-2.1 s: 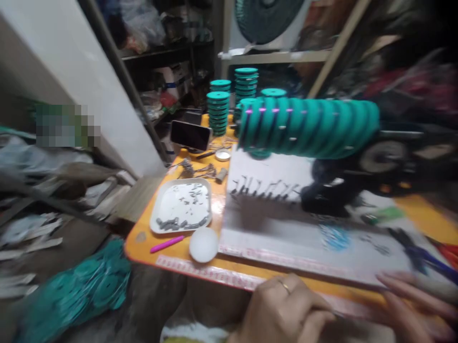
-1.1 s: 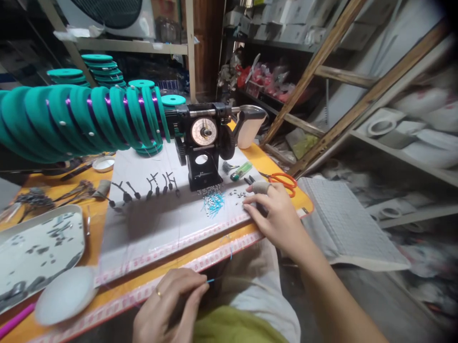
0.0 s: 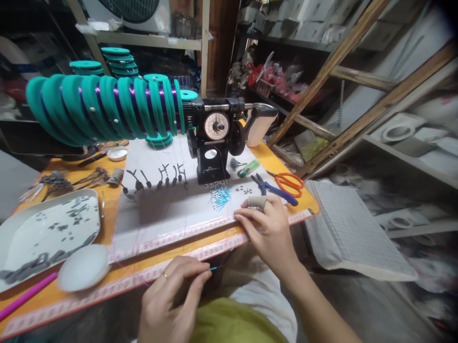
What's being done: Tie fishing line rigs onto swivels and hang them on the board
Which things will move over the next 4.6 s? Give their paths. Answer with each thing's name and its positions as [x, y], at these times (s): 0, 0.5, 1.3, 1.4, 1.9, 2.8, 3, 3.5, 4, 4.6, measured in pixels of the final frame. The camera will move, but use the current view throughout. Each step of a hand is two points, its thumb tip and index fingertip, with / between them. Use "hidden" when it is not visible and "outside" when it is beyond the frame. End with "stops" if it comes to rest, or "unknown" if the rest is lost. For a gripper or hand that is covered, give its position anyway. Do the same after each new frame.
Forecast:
small blue rig sleeve: [213, 269] [212, 268] [212, 267] [212, 267] [212, 267] [212, 268] [213, 268] [212, 272] [213, 275] [207, 280]
left hand: [201, 271]/[207, 273] [200, 272]/[206, 274] [202, 269]/[208, 272] [201, 270]/[207, 274] [202, 270]/[207, 272] [201, 271]/[206, 275] [202, 270]/[206, 273] [203, 275]/[208, 280] [202, 278]/[208, 281] [198, 283]/[202, 284]
right hand: [240, 214]/[237, 214] [255, 234]/[247, 232] [238, 244]/[229, 244] [239, 246]/[230, 246] [243, 248]/[230, 249] [228, 195]/[225, 196] [239, 204]/[235, 205] [224, 269]/[232, 263] [220, 275]/[226, 267] [224, 266]/[212, 250]

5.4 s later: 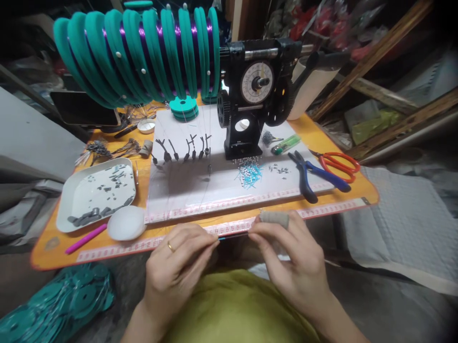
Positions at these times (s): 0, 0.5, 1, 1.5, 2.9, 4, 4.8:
small blue rig sleeve: [223, 239] hidden hidden hidden [224, 243] [223, 247] [224, 250]
thin purple fishing line: [235, 236] [216, 233] [223, 230] [232, 228] [238, 239] [223, 231] [237, 215]
gray lead sinker: [209, 170] [198, 181] [189, 178] [195, 177] [206, 176] [207, 180] [220, 181]
left hand: [207, 244]/[218, 244] [192, 242]/[201, 236] [194, 244]/[202, 239] [200, 244]/[209, 237] [209, 247]/[223, 246] [218, 257]/[223, 255] [224, 250]/[208, 251]
right hand: [258, 234]/[252, 235] [243, 243]/[234, 226] [251, 248]/[246, 223] [261, 244]/[257, 221] [259, 266]/[257, 240] [238, 249]/[227, 246] [270, 274]/[253, 269]

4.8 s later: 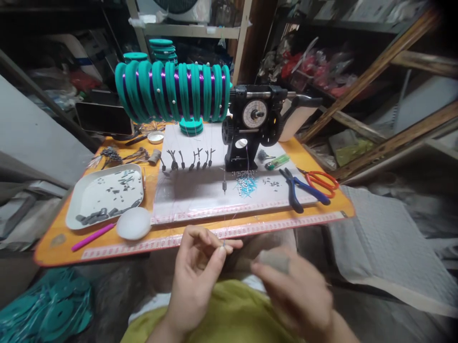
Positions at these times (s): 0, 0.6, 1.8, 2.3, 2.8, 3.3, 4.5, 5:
small blue rig sleeve: [225, 246] [192, 248] hidden hidden hidden [220, 243] [218, 253] [211, 250]
thin purple fishing line: [236, 217] [216, 221] [217, 197] [224, 196] [225, 197] [227, 203] [224, 183] [221, 206]
gray lead sinker: [224, 187] [210, 189] [203, 188] [208, 189] [212, 188] [205, 186] [217, 190] [215, 188]
left hand: [225, 245]/[210, 247] [200, 249]/[182, 249] [196, 244]/[182, 240] [208, 247]/[210, 244] [209, 244]/[207, 249] [222, 245]/[224, 250] [215, 258]/[217, 268] [209, 250]/[211, 263]
right hand: [263, 270]/[249, 266] [261, 255]/[248, 247] [209, 240]/[201, 246] [215, 245]/[206, 247] [217, 246]/[207, 246] [257, 234]/[243, 220] [226, 217]/[213, 213] [227, 255]/[215, 258]

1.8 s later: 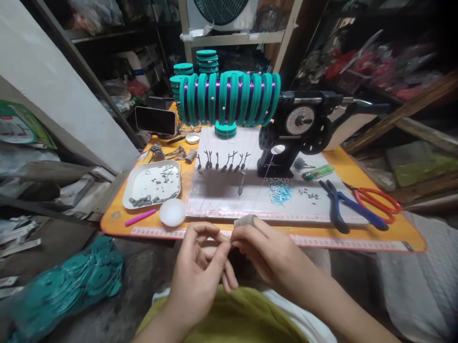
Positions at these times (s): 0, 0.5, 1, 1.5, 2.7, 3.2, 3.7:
small blue rig sleeve: hidden hidden hidden [253, 246] [252, 254] [244, 250] hidden
thin purple fishing line: [254, 200] [260, 200] [262, 201] [264, 207] [265, 187] [258, 210] [272, 193]
gray lead sinker: [240, 190] [245, 191] [249, 191] [243, 188] [256, 193] [252, 191] [258, 193]
left hand: [231, 241]/[216, 234] [243, 246]/[242, 245] [243, 244]/[238, 249] [256, 248]/[256, 254] [249, 259]/[250, 269] [244, 250]/[244, 263] [238, 256]/[253, 256]
right hand: [243, 240]/[234, 244] [249, 247]/[239, 246] [251, 248]/[239, 246] [297, 245]/[284, 227] [264, 221]/[252, 215] [260, 259]/[248, 259] [258, 239]/[243, 243]

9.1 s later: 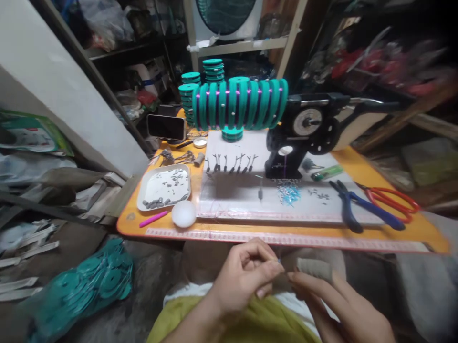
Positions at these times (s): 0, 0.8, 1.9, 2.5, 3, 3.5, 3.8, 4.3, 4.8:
small blue rig sleeve: [280, 263] [291, 269] [263, 256] [263, 259] [271, 262] [286, 267] [281, 267] [266, 247] hidden
thin purple fishing line: [282, 214] [287, 224] [272, 213] [272, 217] [277, 216] [286, 219] [284, 221] [287, 194] [290, 185]
gray lead sinker: [260, 193] [281, 195] [263, 193] [256, 193] [261, 196] [271, 196] [277, 196] stops
left hand: [286, 265]/[276, 275] [295, 266]/[289, 283] [260, 257]/[259, 271] [252, 260]/[262, 270] [273, 262]/[267, 278] [285, 267]/[285, 283] [268, 266]/[283, 278] [255, 250]/[268, 256] [263, 258]/[274, 268]

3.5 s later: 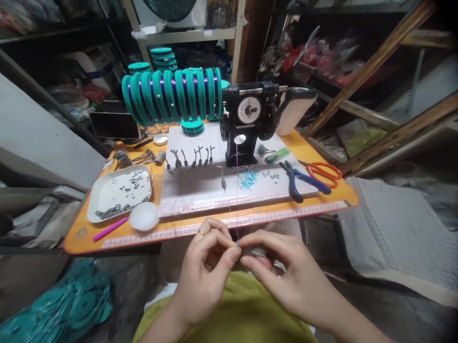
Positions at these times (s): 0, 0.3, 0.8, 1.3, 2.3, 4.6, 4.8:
small blue rig sleeve: [238, 245] [232, 246] [217, 232] hidden hidden [227, 241] [225, 242]
thin purple fishing line: [237, 203] [233, 205] [230, 180] [234, 171] [235, 186] [235, 185] [236, 195]
left hand: [236, 245]/[236, 260] [222, 249]/[232, 256] [208, 237]/[217, 240] [217, 242]/[225, 249] [219, 240]/[227, 245] [227, 244]/[222, 257] [227, 239]/[221, 256]
right hand: [246, 255]/[241, 253] [252, 258]/[241, 253] [231, 224]/[218, 231] [217, 207]/[213, 214] [232, 228]/[222, 237] [236, 232]/[225, 234] [229, 253]/[231, 251]

